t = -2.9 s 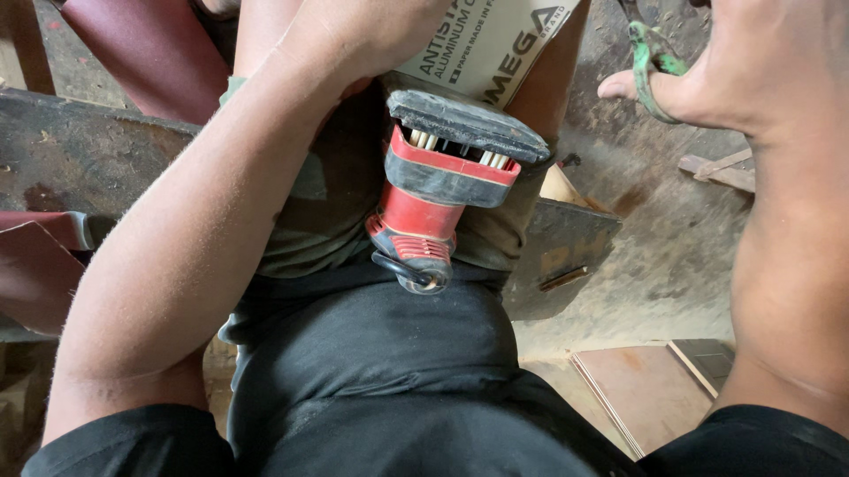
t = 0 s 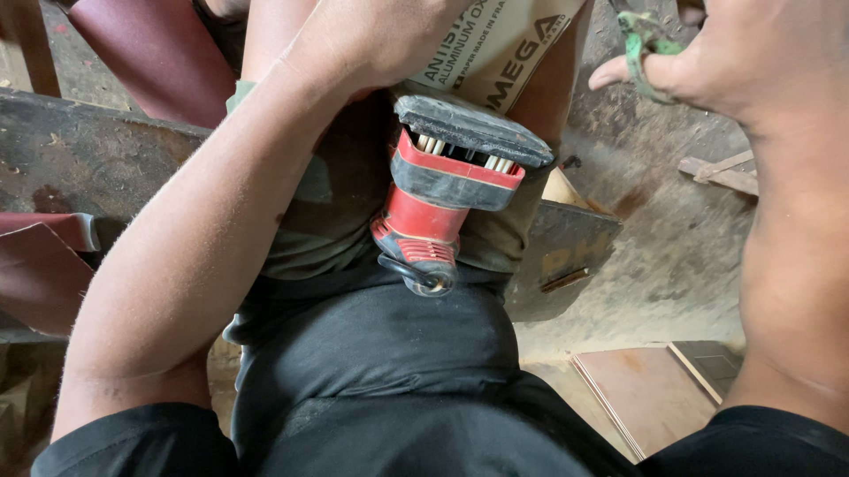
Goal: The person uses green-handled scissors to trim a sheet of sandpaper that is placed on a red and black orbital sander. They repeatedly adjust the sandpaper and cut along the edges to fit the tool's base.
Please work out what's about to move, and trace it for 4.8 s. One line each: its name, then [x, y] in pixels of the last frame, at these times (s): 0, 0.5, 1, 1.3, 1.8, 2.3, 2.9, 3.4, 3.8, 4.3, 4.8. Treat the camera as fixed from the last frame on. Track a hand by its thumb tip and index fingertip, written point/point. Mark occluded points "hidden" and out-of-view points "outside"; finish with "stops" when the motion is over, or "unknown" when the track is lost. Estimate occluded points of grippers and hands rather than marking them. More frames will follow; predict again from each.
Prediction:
green-handled scissors: [639, 29] [625, 38] [679, 26] [662, 73] [609, 200] [576, 169] [538, 167] [537, 235] [584, 237] [640, 197] [572, 228]
red and black orbital sander: [443, 188] [443, 188] [443, 188] [442, 189] [444, 198] [426, 173] [362, 166] [424, 161] [413, 169] [427, 138] [427, 138]
sandpaper sheet, red with printed beige back: hidden hidden hidden [489, 40] [514, 85] [468, 55] [407, 24] [539, 118] [556, 173] [575, 155] [535, 143]
right hand: [619, 82]/[686, 7] [603, 81]/[672, 6] [618, 89]/[696, 6] [649, 130]/[614, 86] [574, 255]/[545, 187] [531, 187]/[536, 134] [503, 189]/[504, 162] [506, 261]/[517, 226] [559, 257]/[545, 241] [578, 197]/[592, 204] [544, 245]/[553, 235]

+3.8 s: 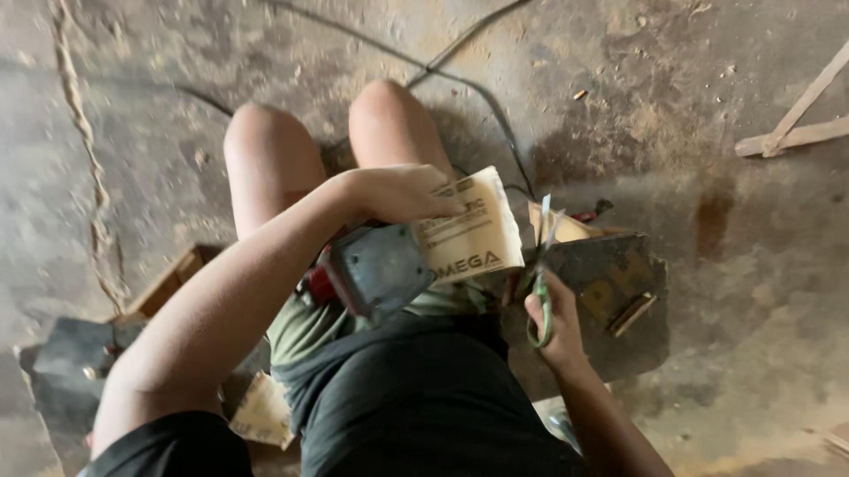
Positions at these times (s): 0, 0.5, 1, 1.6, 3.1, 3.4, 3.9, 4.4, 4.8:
green-handled scissors: [541, 265] [551, 212] [545, 262] [524, 258] [546, 262] [522, 291] [497, 289] [478, 286] [456, 283]
red and black orbital sander: [365, 272] [364, 248] [364, 248] [364, 248] [364, 248] [364, 248] [370, 264] [377, 280] [372, 277]
sandpaper sheet, red with printed beige back: [470, 228] [465, 209] [455, 214] [456, 211] [454, 212] [437, 217] [441, 224] [449, 250] [463, 242]
left hand: [460, 210]/[455, 216] [500, 288]/[506, 280] [499, 233]/[514, 233] [508, 239]/[514, 248] [506, 240]/[513, 246] [512, 291]/[519, 292] [425, 230]/[449, 212] [451, 238]/[450, 222] [454, 234]/[456, 222]
right hand: [530, 291]/[520, 283] [509, 236]/[527, 235] [530, 287]/[540, 275] [507, 291]/[532, 267] [526, 287]/[545, 278] [509, 314]/[537, 306] [500, 282]/[515, 275] [465, 230]/[469, 232] [487, 233]/[486, 239]

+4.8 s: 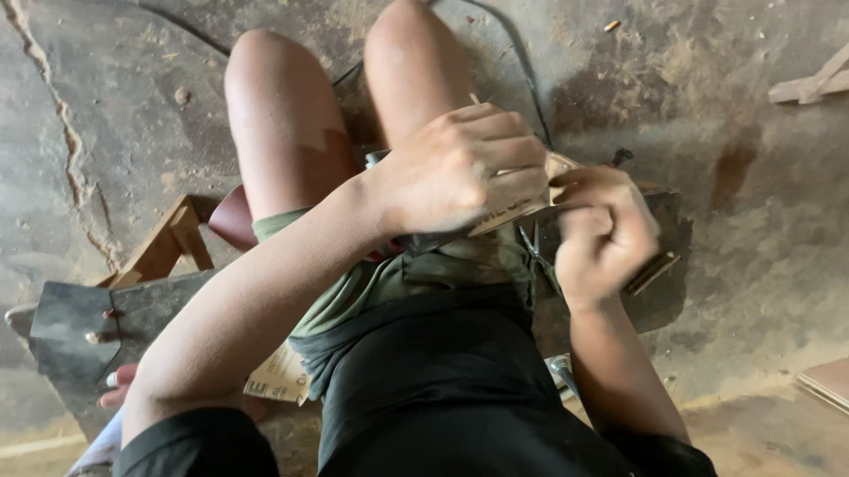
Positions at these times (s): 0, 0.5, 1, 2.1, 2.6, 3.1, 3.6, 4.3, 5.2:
red and black orbital sander: [414, 241] [401, 205] [405, 257] [399, 273] [398, 259] [395, 274] [402, 276] [407, 286] [410, 272]
sandpaper sheet, red with printed beige back: [520, 199] [494, 168] [402, 198] [394, 228] [396, 209] [401, 222] [405, 219] [412, 222] [420, 207]
left hand: [533, 191]/[539, 177] [379, 238]/[372, 144] [390, 283]/[341, 228] [398, 284]/[352, 221] [385, 283]/[365, 214] [384, 288]/[364, 233] [376, 247]/[372, 210] [396, 249]/[389, 194] [415, 232]/[410, 190]
right hand: [576, 192]/[571, 199] [496, 195]/[521, 156] [428, 186]/[388, 183] [396, 279]/[393, 208] [401, 274]/[404, 194] [419, 227]/[407, 214] [414, 225]/[410, 208] [420, 216]/[411, 202] [542, 280]/[552, 264]

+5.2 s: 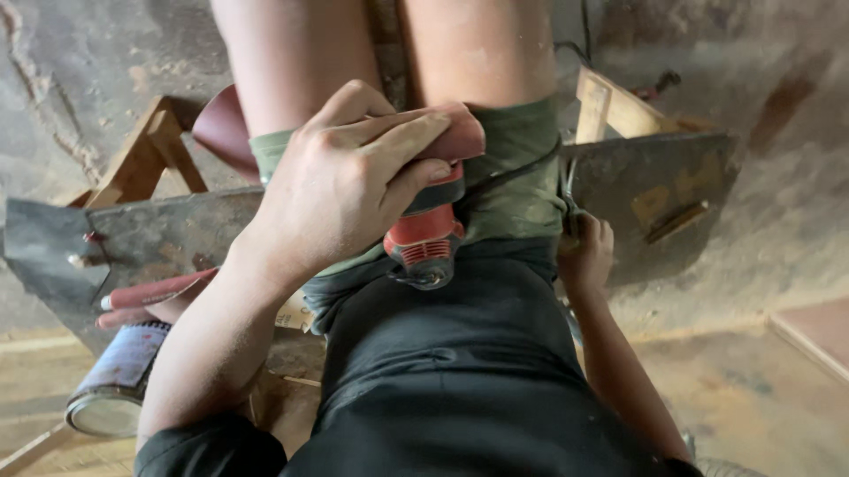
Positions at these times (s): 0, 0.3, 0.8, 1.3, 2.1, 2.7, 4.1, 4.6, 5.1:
green-handled scissors: [569, 205] [591, 199] [575, 179] [568, 149] [568, 141] [569, 130] [516, 92] [511, 82] [492, 84]
red and black orbital sander: [427, 212] [415, 219] [422, 221] [419, 214] [422, 214] [423, 215] [434, 178] [427, 172] [417, 166]
sandpaper sheet, red with printed beige back: [444, 133] [439, 134] [444, 141] [442, 134] [443, 135] [442, 132] [428, 103] [422, 93] [411, 87]
left hand: [445, 172]/[444, 116] [435, 161]/[451, 126] [440, 165]/[453, 129] [434, 158]/[439, 116] [435, 162]/[442, 113] [434, 161]/[435, 115] [405, 141]/[423, 67] [403, 135]/[414, 61] [393, 134]/[397, 56]
right hand: [564, 220]/[577, 203] [582, 204]/[591, 188] [597, 213]/[611, 139] [611, 175]/[615, 88] [617, 173]/[605, 84] [633, 174]/[620, 79] [540, 93]/[534, 33] [535, 65]/[532, 18] [503, 31]/[513, 57]

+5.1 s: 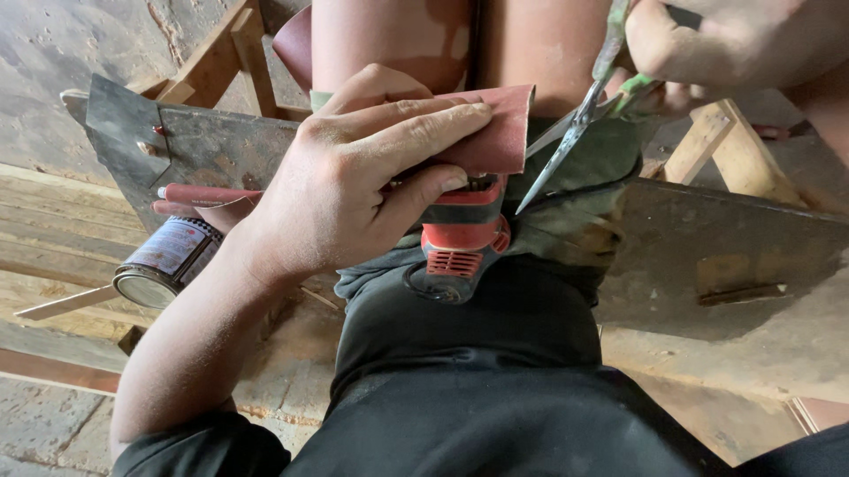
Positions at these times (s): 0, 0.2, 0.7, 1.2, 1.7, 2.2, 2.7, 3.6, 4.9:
green-handled scissors: [590, 106] [587, 102] [595, 106] [587, 116] [572, 90] [576, 81] [722, 187] [692, 201] [694, 187]
red and black orbital sander: [463, 223] [456, 224] [447, 229] [427, 248] [426, 230] [431, 224] [443, 227] [446, 252] [447, 246]
sandpaper sheet, red with printed beige back: [486, 133] [475, 132] [467, 131] [463, 175] [429, 160] [427, 149] [462, 145] [472, 175] [477, 173]
left hand: [449, 174]/[479, 98] [440, 173]/[467, 99] [446, 171]/[489, 128] [448, 206]/[533, 119] [413, 189]/[490, 112] [424, 209]/[494, 93] [453, 201]/[526, 106] [464, 225]/[534, 148] [470, 219]/[539, 153]
right hand: [627, 51]/[627, 81] [616, 40]/[619, 64] [643, 56]/[648, 27] [617, 99]/[654, 33] [590, 83]/[625, 14] [592, 74]/outside [733, 226]/[761, 167] [731, 259]/[729, 206] [788, 225]/[771, 229]

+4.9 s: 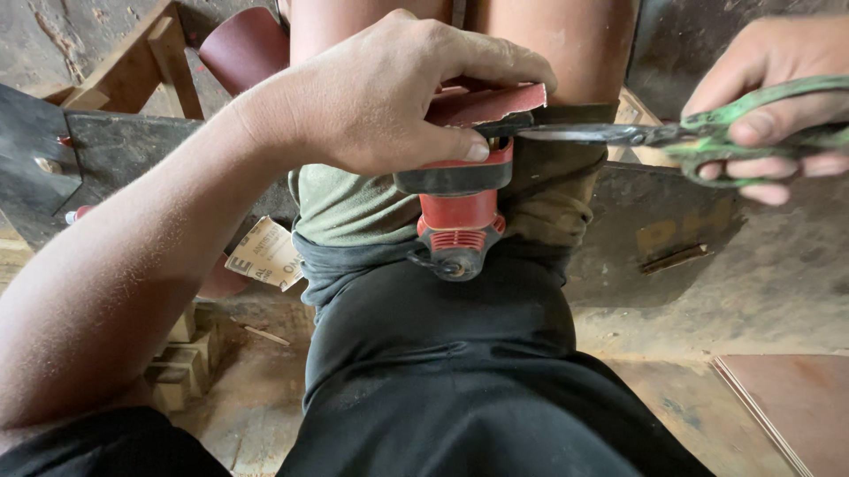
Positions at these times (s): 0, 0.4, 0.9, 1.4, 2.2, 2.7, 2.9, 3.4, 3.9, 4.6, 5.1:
green-handled scissors: [650, 135] [654, 136] [658, 139] [651, 136] [648, 111] [617, 105] [656, 126] [672, 158] [621, 147] [627, 133] [650, 148]
red and black orbital sander: [459, 188] [459, 181] [460, 179] [463, 175] [465, 179] [458, 175] [462, 179] [471, 184] [476, 188] [476, 182] [470, 183]
sandpaper sheet, red with printed beige back: [486, 105] [488, 95] [487, 95] [492, 94] [495, 96] [469, 97] [501, 94] [504, 101] stops
left hand: [481, 155]/[546, 77] [476, 141]/[549, 63] [479, 137]/[548, 63] [485, 144]/[551, 61] [486, 146]/[556, 71] [460, 139]/[536, 58] [488, 142]/[540, 71] [494, 138]/[552, 72] [494, 150]/[542, 77] [485, 143]/[540, 74] [491, 139]/[541, 75]
right hand: [735, 151]/[715, 164] [735, 156]/[717, 157] [729, 178]/[714, 145] [727, 179]/[720, 140] [716, 149]/[734, 108] [680, 134]/[675, 109] [730, 163]/[738, 125] [711, 216]/[711, 173] [653, 169]/[664, 113] [670, 132]/[709, 80] [691, 154]/[742, 104]

